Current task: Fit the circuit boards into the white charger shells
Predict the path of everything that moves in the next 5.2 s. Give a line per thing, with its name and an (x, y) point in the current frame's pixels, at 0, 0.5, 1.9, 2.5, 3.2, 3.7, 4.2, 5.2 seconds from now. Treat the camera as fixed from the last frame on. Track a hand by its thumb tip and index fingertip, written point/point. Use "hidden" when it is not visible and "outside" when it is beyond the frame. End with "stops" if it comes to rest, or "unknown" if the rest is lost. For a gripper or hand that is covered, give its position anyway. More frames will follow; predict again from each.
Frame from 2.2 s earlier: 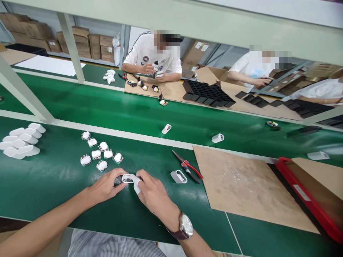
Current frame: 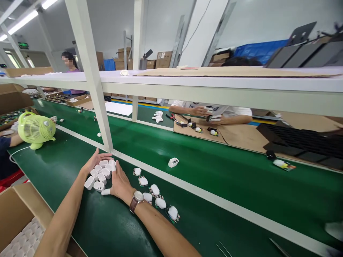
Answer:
white charger shell: hidden hidden (170, 232) (174, 240) (179, 247) (177, 246) (176, 241) (183, 166)
circuit board with white cap: (173, 213) (173, 213) (195, 254) (195, 256) (190, 253) (187, 252) (194, 252) hidden
circuit board with white cap: hidden (141, 154) (141, 154) (141, 154) (141, 154) (141, 154) (141, 154) (212, 204)
bunch of empty white shells: (101, 174) (112, 187) (116, 186) stops
left hand: (99, 148)/(112, 155) (110, 192)/(109, 184) (183, 252)/(189, 227) outside/(196, 233) outside/(191, 229) outside/(189, 226) outside (183, 200)/(188, 186)
right hand: (104, 197)/(113, 163) (172, 220)/(175, 198) outside/(198, 254) outside outside outside/(190, 246) outside/(221, 255) (208, 256)/(208, 228)

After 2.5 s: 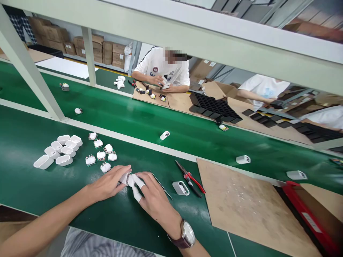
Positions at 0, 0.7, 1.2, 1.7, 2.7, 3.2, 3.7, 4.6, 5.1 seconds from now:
white charger shell: (124, 178) (128, 180) (126, 180) (126, 178) (137, 127) stops
circuit board with white cap: (78, 111) (78, 111) (78, 111) (78, 111) (133, 140) (142, 185) (153, 188) (142, 183) (129, 183)
left hand: (124, 183)/(131, 166) (124, 186)/(130, 166) (123, 186)/(128, 164) (128, 182)/(129, 185) (129, 149)/(133, 139) (158, 191)/(167, 180) unknown
right hand: (139, 188)/(131, 180) (130, 187)/(128, 182) (130, 186)/(126, 176) (146, 183)/(144, 173) (138, 177)/(139, 162) (131, 190)/(130, 179) (135, 189)/(138, 178) (140, 187)/(137, 174) (139, 191)/(132, 185)

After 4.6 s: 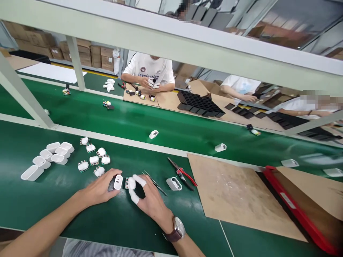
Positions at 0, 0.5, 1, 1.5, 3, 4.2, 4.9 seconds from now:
white charger shell: (118, 182) (121, 184) (124, 187) (124, 186) (165, 138) stops
circuit board with white cap: (130, 183) (114, 185) (114, 184) (119, 185) hidden hidden hidden
circuit board with white cap: (106, 160) (106, 160) (106, 160) (106, 160) hidden (131, 193) (124, 192)
circuit board with white cap: (47, 112) (47, 112) (47, 112) (47, 112) (109, 161) (121, 167) (121, 167)
left hand: (117, 189)/(122, 173) (119, 189)/(124, 174) (119, 192)/(124, 175) (121, 191)/(125, 183) (114, 164)/(117, 156) (124, 198)/(123, 179) (120, 193)/(128, 183)
right hand: (134, 187)/(130, 175) (133, 192)/(126, 186) (124, 194)/(121, 187) (129, 189)/(127, 176) (122, 171)/(113, 164) (135, 197)/(131, 185) (132, 197)/(127, 187)

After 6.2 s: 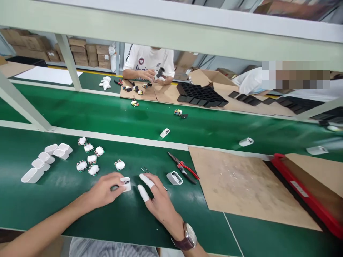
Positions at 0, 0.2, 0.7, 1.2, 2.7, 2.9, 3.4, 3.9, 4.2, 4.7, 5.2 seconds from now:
white charger shell: (125, 183) (127, 174) (113, 119) (201, 136) stops
white charger shell: hidden hidden hidden (54, 152) (113, 185) (112, 185) (113, 185) (114, 184) (114, 182) (114, 181) (129, 177)
circuit board with white cap: (120, 165) (120, 165) (119, 164) (121, 171) (122, 186) (121, 186) (121, 185) (120, 186) (120, 184) (120, 182) (127, 177)
left hand: (125, 186)/(123, 189) (123, 168)/(120, 171) (108, 122)/(105, 120) (65, 157)/(62, 158) (122, 190)/(125, 175) (122, 190)/(125, 176) (123, 191)/(126, 177) (122, 190)/(127, 179) (121, 190)/(127, 178) (122, 193)/(122, 181) (123, 179)/(126, 181)
right hand: (143, 187)/(140, 175) (140, 190)/(136, 177) (119, 169)/(121, 167) (130, 177)/(118, 167) (128, 191)/(123, 182) (129, 191)/(122, 183) (130, 191)/(124, 189) (122, 192)/(119, 182) (122, 193)/(118, 190) (144, 180)/(143, 167) (161, 185)/(160, 174)

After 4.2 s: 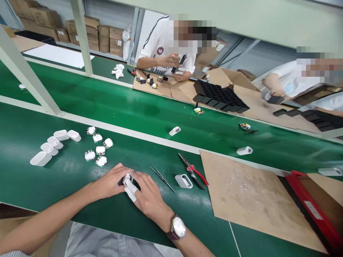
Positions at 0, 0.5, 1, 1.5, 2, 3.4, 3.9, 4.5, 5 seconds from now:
white charger shell: (128, 179) (128, 177) (137, 174) (234, 141) stops
white charger shell: (184, 181) (184, 181) (184, 181) (177, 180) (151, 186) (150, 184) (145, 183) (138, 186) (137, 188)
circuit board with white cap: (129, 179) (130, 178) (141, 175) hidden hidden hidden hidden hidden hidden
circuit board with white cap: hidden hidden hidden hidden hidden hidden (152, 188) (160, 190) (159, 193)
left hand: (128, 185)/(135, 174) (130, 189)/(131, 176) (133, 175)/(136, 177) (145, 145)/(144, 127) (152, 190)/(161, 178) (149, 185)/(155, 177) (149, 193)/(154, 173) (151, 187)/(162, 186) (152, 188)/(162, 188)
right hand: (130, 189)/(126, 185) (155, 178)/(155, 166) (172, 187)/(174, 175) (189, 188)/(187, 176) (164, 188)/(154, 182) (156, 183)/(147, 182) (157, 182)/(154, 177) (164, 191)/(165, 180) (151, 205)/(160, 181)

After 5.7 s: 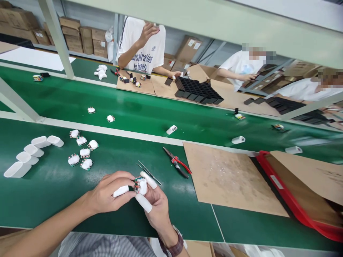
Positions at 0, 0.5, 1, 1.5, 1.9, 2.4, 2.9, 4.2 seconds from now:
white charger shell: (121, 191) (120, 188) (119, 191) (118, 185) (104, 181) (104, 173) (104, 175) (108, 180)
circuit board with white cap: (141, 186) (139, 188) (138, 190) (137, 189) (114, 175) (117, 173) (118, 173) (121, 178)
circuit board with white cap: (110, 119) (110, 119) (110, 119) (110, 119) (110, 119) (109, 120) (118, 158) (118, 158)
circuit board with white cap: (91, 110) (91, 110) (91, 110) (91, 110) (91, 110) (108, 114) (105, 153) (105, 153)
red-handled pliers: (176, 161) (176, 161) (176, 161) (176, 161) (176, 161) (176, 161) (173, 159) (146, 179)
left hand: (132, 191)/(136, 184) (127, 183)/(131, 183) (125, 183)/(131, 187) (131, 192)/(134, 184) (111, 163)/(116, 160) (115, 180)/(120, 160) (118, 184)/(121, 165) (122, 186)/(124, 171)
right hand: (137, 196)/(142, 174) (135, 196)/(140, 172) (135, 197)/(141, 176) (130, 204)/(133, 179) (138, 142)/(139, 129) (111, 123)/(112, 122) (168, 162)/(172, 152) (162, 181)/(144, 165)

